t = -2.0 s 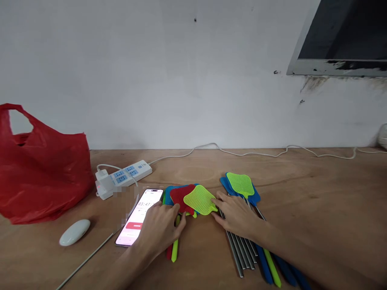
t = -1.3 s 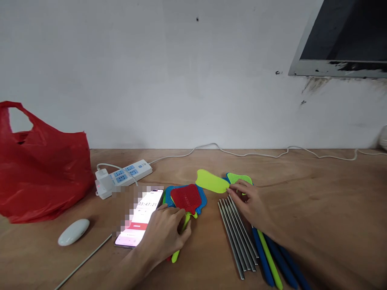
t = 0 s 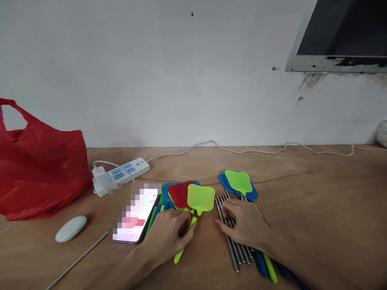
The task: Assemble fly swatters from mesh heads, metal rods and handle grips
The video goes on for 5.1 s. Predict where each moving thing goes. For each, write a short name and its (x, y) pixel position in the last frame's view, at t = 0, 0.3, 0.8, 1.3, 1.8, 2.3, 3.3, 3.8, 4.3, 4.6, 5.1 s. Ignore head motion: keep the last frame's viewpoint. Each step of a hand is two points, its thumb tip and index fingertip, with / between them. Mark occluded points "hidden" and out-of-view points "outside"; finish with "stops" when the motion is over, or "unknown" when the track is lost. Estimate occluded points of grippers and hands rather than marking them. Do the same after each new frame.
lime green handle grip: (186, 240) (186, 240) (187, 239) (187, 238) (188, 228) (188, 226) (192, 227) (192, 226) (191, 225) (191, 226) (198, 231)
telescopic metal rod: (229, 240) (229, 240) (229, 240) (227, 234) (232, 200) (228, 202) (234, 202) (234, 205) (233, 202) (231, 203) (229, 215)
left hand: (193, 223)/(185, 234) (193, 223)/(187, 233) (195, 225)/(189, 233) (195, 224)/(189, 231) (195, 221)/(190, 227) (195, 221)/(191, 224) (200, 227)/(193, 228) (197, 225)/(192, 229) (198, 225)/(192, 226) (199, 227)/(192, 228) (201, 233)/(197, 230)
right hand: (220, 219)/(227, 220) (222, 220)/(227, 223) (221, 221)/(227, 226) (223, 219)/(231, 230) (233, 190)/(234, 198) (229, 200)/(226, 201) (234, 200)/(228, 200) (240, 191)/(234, 196) (241, 192)/(237, 196) (239, 193)/(233, 197) (227, 212)/(222, 213)

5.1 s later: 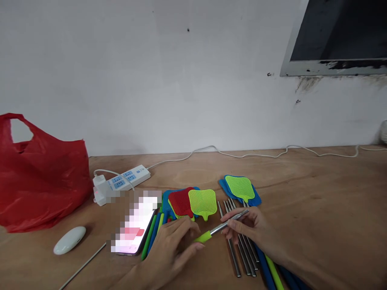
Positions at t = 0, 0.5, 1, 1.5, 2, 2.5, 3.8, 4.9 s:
lime green mesh swatter head: (203, 202) (203, 202) (202, 208) (200, 215) (201, 220) (200, 220) (200, 223) (188, 207)
lime green handle grip: (198, 240) (226, 234) (232, 239) (224, 244) (231, 248) (233, 249) (237, 249) (279, 264)
telescopic metal rod: (227, 223) (254, 207) (256, 215) (240, 206) (237, 204) (237, 204) (238, 202) (226, 234)
left hand: (202, 242)/(197, 240) (197, 232)/(202, 214) (192, 228)/(201, 215) (194, 233)/(199, 224) (195, 240)/(197, 224) (195, 243)/(196, 227) (199, 248)/(196, 221) (192, 221)/(185, 199)
right hand: (227, 220)/(222, 221) (254, 199)/(247, 204) (255, 211)/(246, 218) (233, 211)/(230, 218) (232, 206)/(232, 217) (232, 205)/(231, 217) (235, 201)/(231, 214) (226, 237)/(224, 233)

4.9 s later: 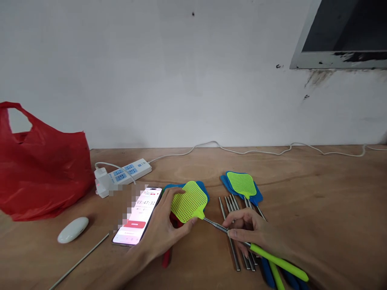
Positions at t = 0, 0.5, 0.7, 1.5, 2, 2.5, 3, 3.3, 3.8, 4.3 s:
lime green mesh swatter head: (189, 202) (184, 199) (186, 201) (252, 167) (270, 190) (253, 193) (259, 191) (268, 195) (275, 183) (253, 193)
lime green handle grip: (279, 262) (277, 263) (277, 264) (220, 246) (203, 232) (192, 238) (189, 238) (176, 251) (172, 235) (183, 231)
telescopic metal rod: (226, 230) (226, 225) (226, 229) (237, 205) (230, 212) (213, 221) (215, 220) (213, 226) (216, 211) (212, 215)
left hand: (193, 216)/(186, 194) (182, 198)/(178, 182) (184, 201)/(178, 182) (176, 197)/(176, 184) (204, 230)/(199, 238) (208, 236)/(204, 238) (209, 236)/(190, 255) (193, 248)/(180, 268) (182, 236)/(183, 242) (193, 231)/(192, 241)
right hand: (227, 233)/(224, 229) (226, 226)/(223, 225) (224, 229)/(222, 228) (239, 201)/(237, 200) (242, 196)/(230, 205) (236, 204)/(226, 199) (238, 202)/(230, 195) (247, 201)/(244, 197) (260, 185)/(268, 195) (238, 196)/(230, 205)

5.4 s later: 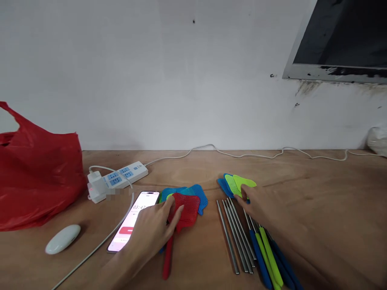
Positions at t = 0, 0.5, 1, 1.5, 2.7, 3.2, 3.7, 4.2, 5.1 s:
lime green handle grip: (270, 256) (277, 272) stops
red mesh swatter head: (184, 210) (184, 210) (184, 210) (184, 210) (184, 210) (184, 210) (191, 212) (193, 218) (188, 209)
red handle grip: (168, 255) (168, 255) (185, 251) (191, 239) (199, 236) (206, 230) (224, 227) (237, 223) (258, 241)
telescopic metal rod: (227, 238) (227, 238) (230, 225) (229, 203) (233, 208) (238, 207) (236, 198) (259, 191) (221, 202)
left hand: (180, 207)/(173, 216) (182, 232)/(166, 241) (187, 250)/(176, 258) (194, 235)/(193, 238) (200, 240)/(199, 238) (199, 237)/(203, 227) (182, 228)/(189, 208) (188, 238)/(191, 217) (191, 224)/(183, 205)
right hand: (236, 197)/(243, 203) (219, 222)/(229, 232) (223, 207)/(234, 219) (232, 196)/(225, 201) (223, 213)/(217, 214) (224, 211)/(219, 215) (227, 214)/(227, 222) (244, 203)/(235, 214) (227, 205)/(214, 207)

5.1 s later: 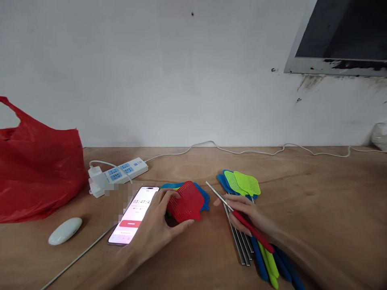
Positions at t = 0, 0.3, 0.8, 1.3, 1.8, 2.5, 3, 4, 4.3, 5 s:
red mesh swatter head: (185, 201) (181, 198) (179, 197) (175, 192) (173, 192) (176, 195) (194, 171) (246, 185) (239, 190) (241, 187)
red handle grip: (253, 231) (258, 237) (255, 235) (256, 235) (253, 242) (255, 246) (247, 238) (195, 226) (187, 233) (181, 231)
telescopic metal rod: (219, 196) (212, 215) (211, 213) (211, 209) (209, 214) (210, 217) (217, 199) (215, 208) (207, 218) (210, 214)
left hand: (190, 218)/(182, 199) (187, 210)/(178, 193) (185, 206)/(176, 190) (172, 192)/(168, 177) (170, 192)/(163, 176) (172, 195)/(167, 178) (168, 191)/(161, 175) (198, 224)/(195, 233) (202, 231)/(194, 241) (205, 223)/(195, 236)
right hand: (225, 199)/(213, 201) (225, 221)/(206, 214) (223, 223)/(207, 215) (221, 219)/(209, 215) (215, 225)/(203, 213) (215, 224)/(204, 216) (221, 205)/(216, 201) (233, 189)/(223, 189) (226, 196)/(217, 198) (228, 190)/(225, 199)

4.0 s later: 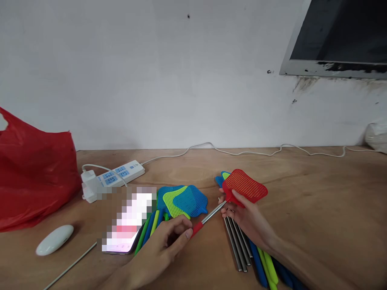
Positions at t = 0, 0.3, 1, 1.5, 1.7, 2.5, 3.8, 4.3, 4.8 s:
red mesh swatter head: (244, 188) (238, 193) (239, 189) (253, 185) (257, 179) (252, 177) (269, 190) stops
red handle grip: (191, 233) (182, 241) (176, 240) (184, 243) (187, 244) (201, 249) (279, 237) stops
telescopic metal rod: (213, 212) (205, 222) (208, 218) (210, 224) (210, 218) (225, 210) (279, 217) stops
telescopic metal rod: (232, 242) (232, 242) (232, 242) (232, 242) (232, 242) (232, 242) (232, 242) (224, 235) (223, 230)
dark blue handle grip: (160, 220) (160, 220) (160, 220) (160, 220) (160, 220) (160, 220) (160, 220) (160, 220) (160, 242)
left hand: (195, 230)/(193, 239) (200, 237)/(191, 248) (203, 229)/(193, 242) (191, 243)/(180, 262) (186, 244)/(181, 259) (190, 223)/(198, 220) (156, 201)/(166, 200) (164, 208)/(160, 209) (174, 209)/(172, 212)
right hand: (231, 191)/(221, 192) (224, 200)/(215, 201) (226, 193)/(223, 202) (241, 186)/(237, 188) (246, 182)/(241, 184) (235, 196)/(227, 196) (217, 223)/(228, 230) (222, 222)/(229, 231) (221, 218)/(229, 228)

